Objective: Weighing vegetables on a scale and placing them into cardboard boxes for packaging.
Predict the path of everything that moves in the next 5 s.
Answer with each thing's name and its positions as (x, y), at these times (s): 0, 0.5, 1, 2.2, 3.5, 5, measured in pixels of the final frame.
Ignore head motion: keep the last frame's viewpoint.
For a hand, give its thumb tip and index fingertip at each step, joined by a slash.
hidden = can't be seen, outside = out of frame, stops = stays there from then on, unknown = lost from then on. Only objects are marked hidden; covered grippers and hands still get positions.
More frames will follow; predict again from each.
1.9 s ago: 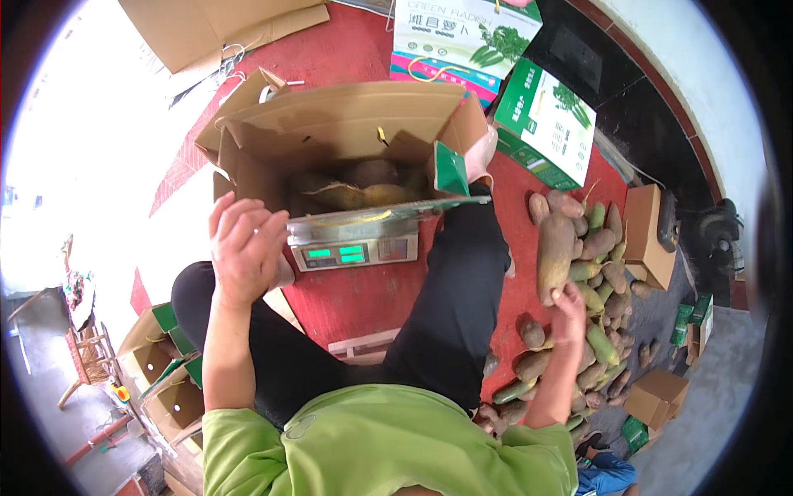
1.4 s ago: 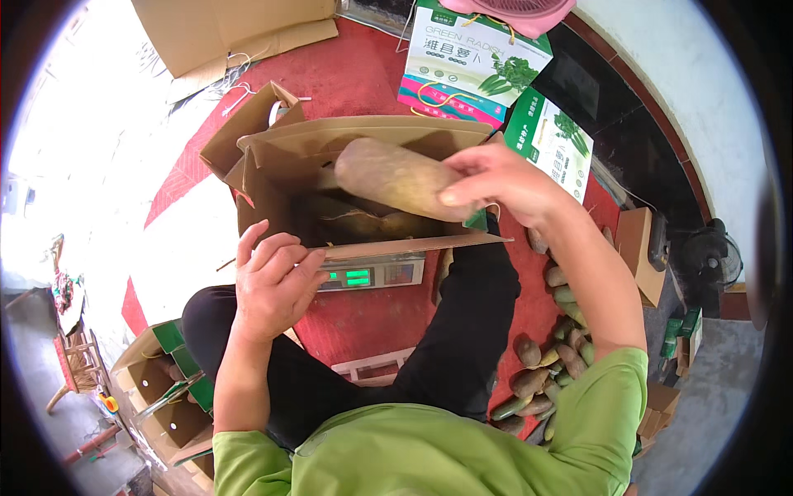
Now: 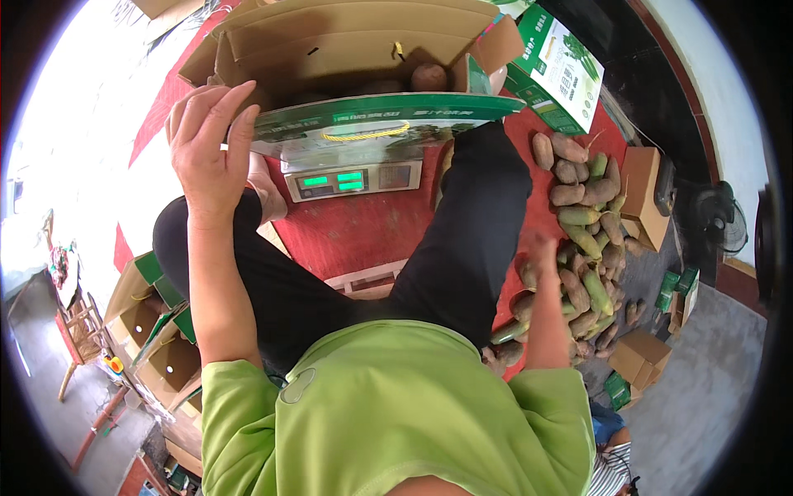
green and white cardboard gift box: (353, 81) (381, 94) (361, 80) (359, 86) (350, 87) (378, 81)
yellow-green radish with a thin root: hidden (542, 281) (542, 281) (542, 281) (533, 279) (557, 260)
left hand: (258, 105)/(255, 84) (241, 98)/(249, 80) (215, 90)/(220, 75) (204, 97)/(208, 81) (193, 104)/(197, 84) (264, 125)/(265, 102)
right hand: (529, 240)/(527, 237) (463, 293)/(462, 297) (480, 335)/(480, 334) (485, 308)/(484, 309) (510, 293)/(507, 290) (596, 267)/(593, 261)

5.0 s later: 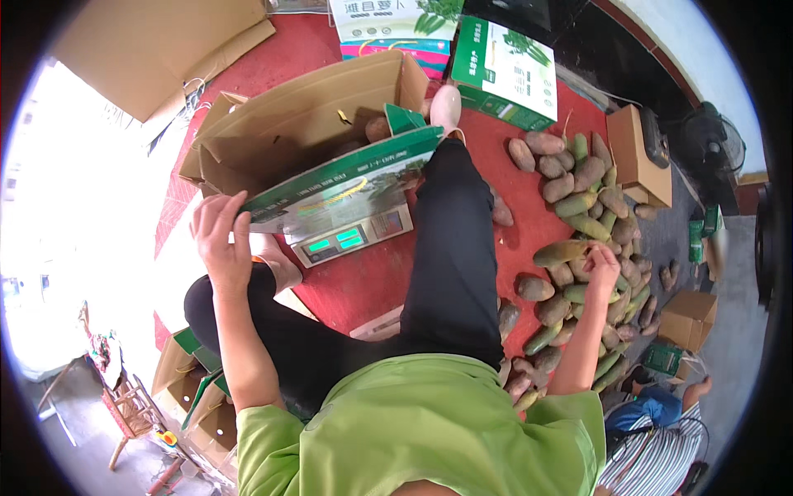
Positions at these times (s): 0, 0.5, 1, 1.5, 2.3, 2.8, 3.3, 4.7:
green and white cardboard gift box: (320, 155) (301, 146) (301, 135) (295, 148) (342, 144) (334, 145) (333, 137) (324, 151)
yellow-green radish with a thin root: (560, 253) (493, 4) (230, 172) (271, 182) hidden hidden hidden hidden
left hand: (244, 213)/(241, 197) (262, 224)/(255, 216) (266, 227)/(259, 215) (261, 222)/(251, 206) (278, 256)/(257, 250) (398, 458)/(373, 478) (392, 429)/(411, 440) (341, 296)/(339, 286)

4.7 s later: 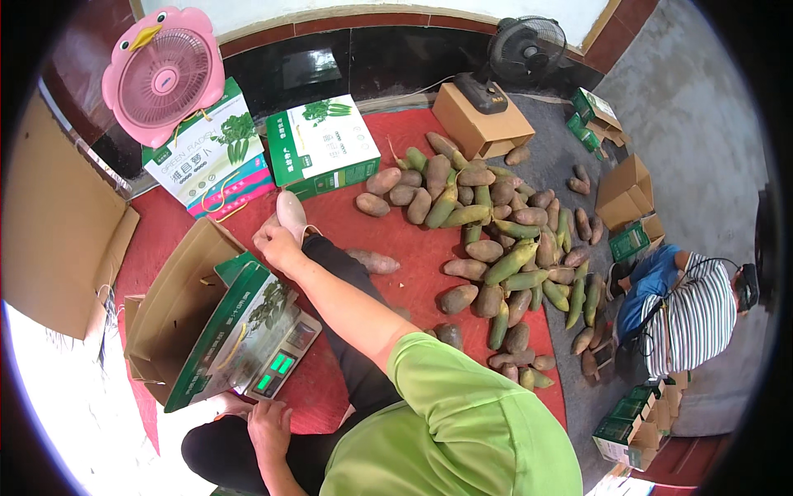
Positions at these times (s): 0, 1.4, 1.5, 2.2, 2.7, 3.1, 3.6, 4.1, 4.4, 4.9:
green and white cardboard gift box: (211, 316) (225, 316) (225, 317) (228, 317) (232, 317) (234, 315) (240, 311) (208, 297) (181, 310) (154, 338)
left hand: (290, 413)/(283, 407) (298, 409)/(288, 403) (297, 409)/(288, 403) (296, 408)/(289, 403) (296, 408)/(289, 405) (290, 409)/(283, 405) (272, 411)/(267, 406) (195, 381)/(172, 358) (194, 384)/(171, 359) (209, 368)/(203, 360)
right hand: (255, 239)/(257, 242) (250, 245)/(249, 246) (249, 244)/(249, 246) (249, 242)/(249, 245) (249, 245)/(248, 246) (245, 244)/(248, 247) (242, 243)/(242, 247) (259, 222)/(257, 235) (254, 222)/(255, 210) (188, 243)/(176, 224)

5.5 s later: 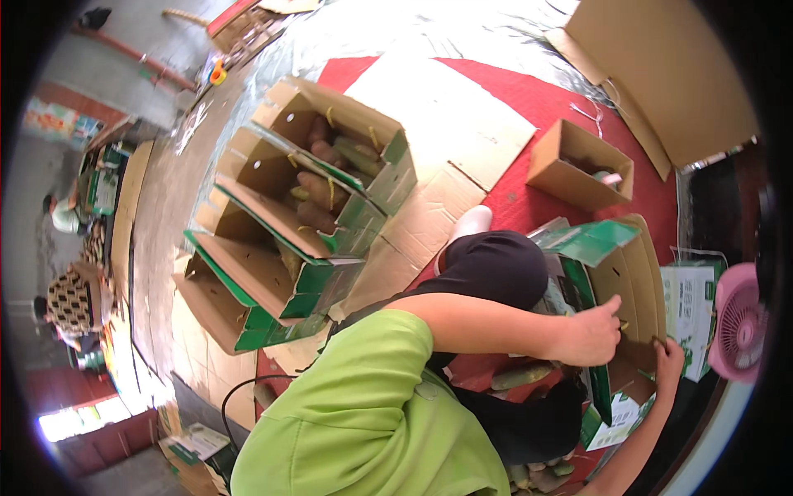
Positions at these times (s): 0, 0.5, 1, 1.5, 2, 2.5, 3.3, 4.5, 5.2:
green and white cardboard gift box: (601, 316) (608, 316) (610, 293) (532, 121) (362, 110) (383, 91) stops
green and white cardboard gift box: (616, 424) (616, 424) (616, 424) (616, 424) (616, 424) (616, 424) (616, 424) (630, 408) (639, 423)
left hand: (595, 349)/(593, 345) (601, 336)/(612, 324) (589, 283)/(591, 280) (452, 89)/(455, 91) (316, 87)/(319, 88) (370, 81)/(377, 76) (588, 329)/(597, 331) (536, 321)/(546, 316) (543, 333)/(551, 324)
right hand: (658, 347)/(660, 344) (659, 350)/(659, 345) (680, 312)/(682, 310) (602, 99)/(607, 96) (424, 79)/(426, 79) (545, 210)/(546, 205) (606, 362)/(610, 354) (611, 379)/(615, 375) (635, 424)/(636, 424)

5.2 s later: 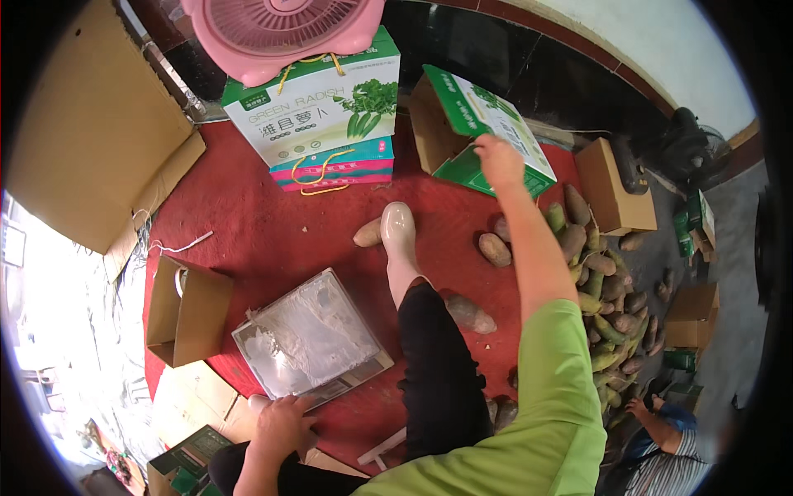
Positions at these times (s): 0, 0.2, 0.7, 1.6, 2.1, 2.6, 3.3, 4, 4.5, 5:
green and white cardboard gift box: (481, 134) (503, 152) (528, 219) (219, 413) (235, 415) (256, 382) (261, 389) (266, 371) (268, 348) (270, 380)
left hand: (316, 422)/(310, 403) (310, 420)/(308, 400) (304, 414)/(301, 395) (179, 432)/(118, 432) (255, 440)/(247, 442) (264, 449)/(259, 451) (269, 461)/(263, 456) (269, 456)/(263, 449) (254, 441)/(233, 423) (241, 437)/(227, 421)
right hand: (478, 150)/(479, 148) (544, 126)/(546, 117) (616, 156)/(616, 157) (66, 398)/(71, 354) (326, 276)/(316, 261) (360, 321)/(361, 313) (348, 334)/(349, 321) (353, 306)/(353, 298) (353, 297)/(350, 285) (469, 289)/(468, 284)

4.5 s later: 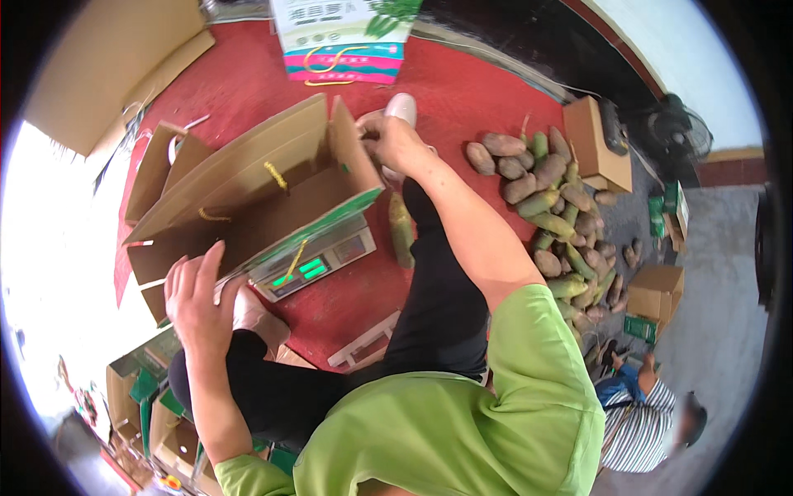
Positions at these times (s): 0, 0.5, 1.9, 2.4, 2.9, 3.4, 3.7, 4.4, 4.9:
green and white cardboard gift box: (258, 205) (264, 206) (263, 203) (256, 211) (250, 212) (246, 229) (255, 190) (261, 213) (257, 226)
olive-green radish: (400, 229) hidden (420, 232) (472, 211) (404, 47) (225, 224) hidden hidden hidden
left hand: (236, 280)/(218, 249) (221, 280)/(211, 251) (237, 287)/(215, 259) (228, 281)/(224, 274) (230, 275)/(223, 270) (232, 274)/(226, 268) (225, 274)/(219, 263) (221, 271)/(216, 266) (208, 268)/(200, 265)
right hand: (359, 146)/(356, 137) (459, 170)/(458, 167) (441, 209)/(433, 212) (487, 198)/(483, 201) outside (186, 217)/(195, 209) (185, 236)/(189, 228) (486, 201)/(483, 200) (456, 311)/(456, 314)

